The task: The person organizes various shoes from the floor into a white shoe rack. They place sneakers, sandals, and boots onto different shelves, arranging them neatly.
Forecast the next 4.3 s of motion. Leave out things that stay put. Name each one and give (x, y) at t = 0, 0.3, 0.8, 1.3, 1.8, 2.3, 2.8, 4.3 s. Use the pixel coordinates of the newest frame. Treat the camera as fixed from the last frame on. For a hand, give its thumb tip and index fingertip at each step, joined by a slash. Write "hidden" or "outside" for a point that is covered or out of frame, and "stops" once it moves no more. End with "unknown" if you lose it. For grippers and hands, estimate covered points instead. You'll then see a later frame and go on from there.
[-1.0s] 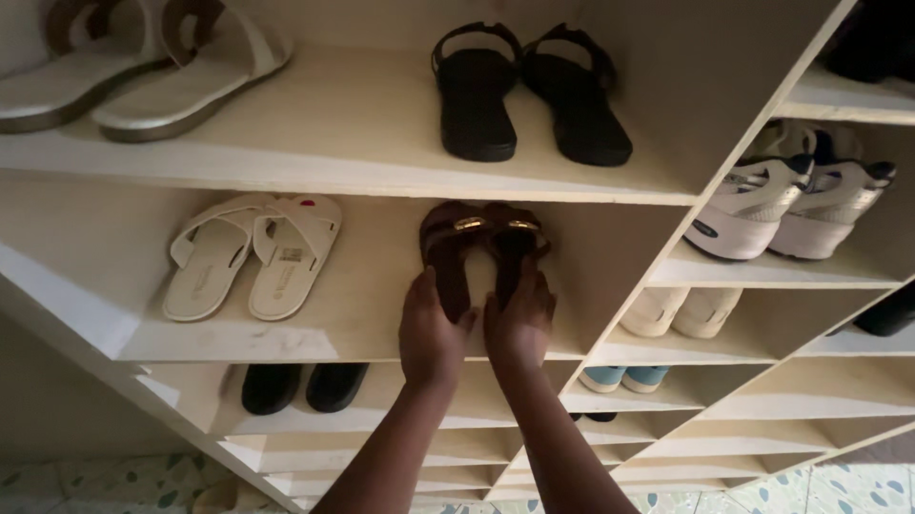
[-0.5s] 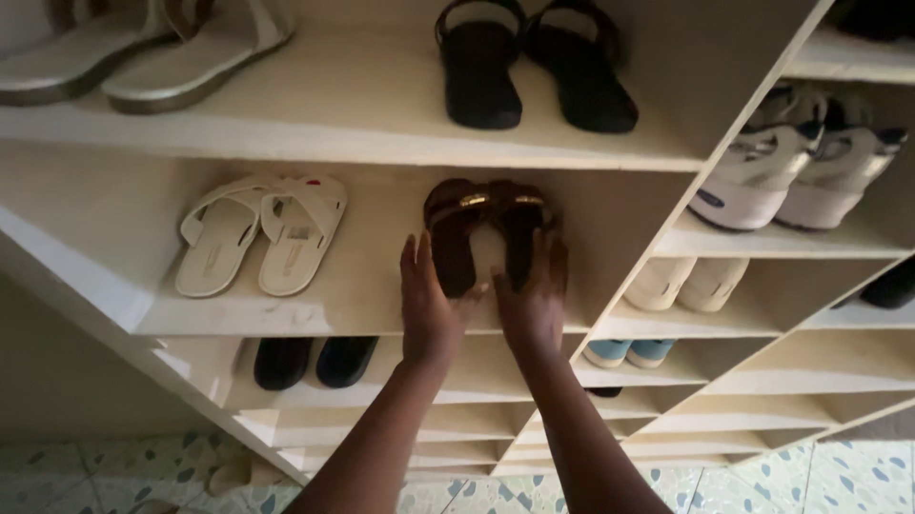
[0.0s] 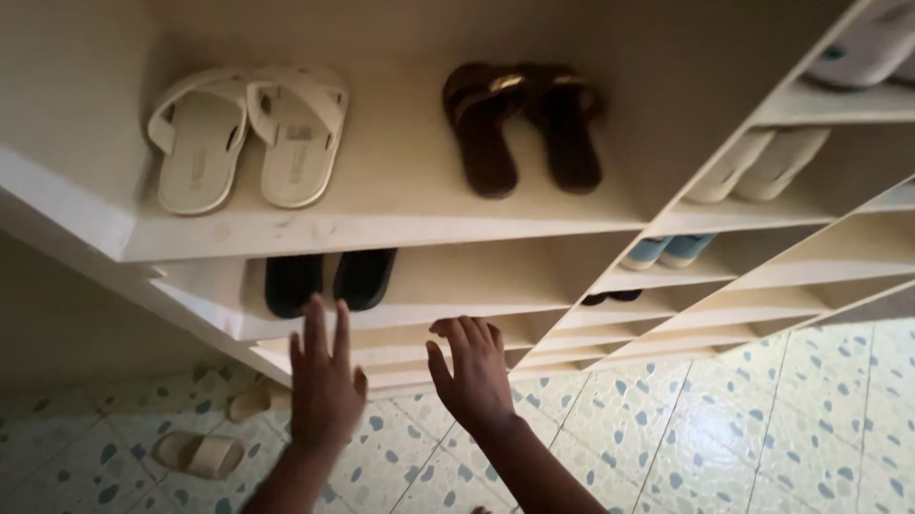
black slipper: (293, 281) (293, 281) (273, 265) (280, 268) (289, 268) stops
black slipper: (365, 277) (365, 277) (362, 256) (370, 252) (359, 259) stops
left hand: (363, 364)/(339, 300) (310, 319)/(268, 255) (309, 318)/(292, 273) (316, 315)/(290, 271) (398, 485)/(384, 428) (613, 377)/(630, 409) (701, 439)/(668, 387) (598, 302)/(575, 289)
right hand: (431, 344)/(436, 331) (361, 321)/(376, 280) (320, 305)/(331, 267) (318, 308)/(327, 265) (347, 441)/(375, 413) (689, 478)/(650, 406) (788, 422)/(714, 406) (632, 296)/(657, 288)

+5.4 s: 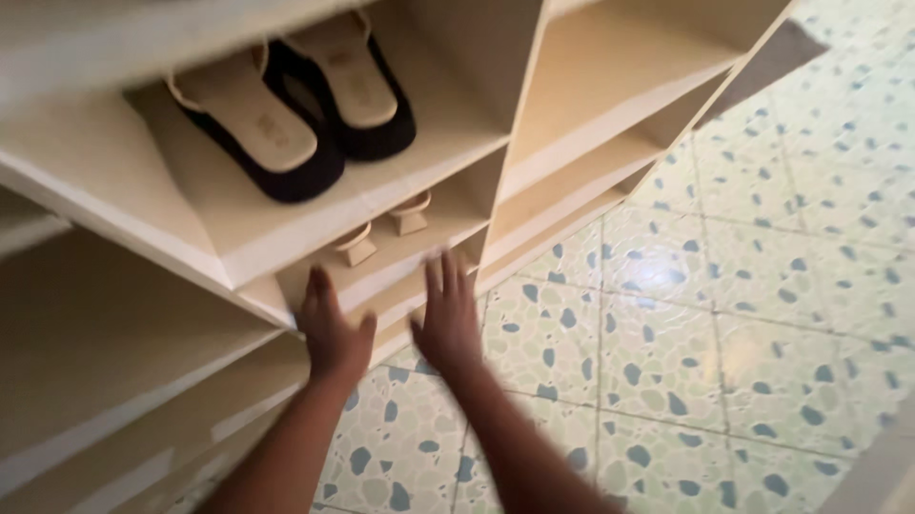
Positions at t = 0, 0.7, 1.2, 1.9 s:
left hand: (372, 315)/(319, 268) (312, 496)/(308, 453) unknown
right hand: (414, 316)/(437, 265) (539, 431)/(538, 405) unknown

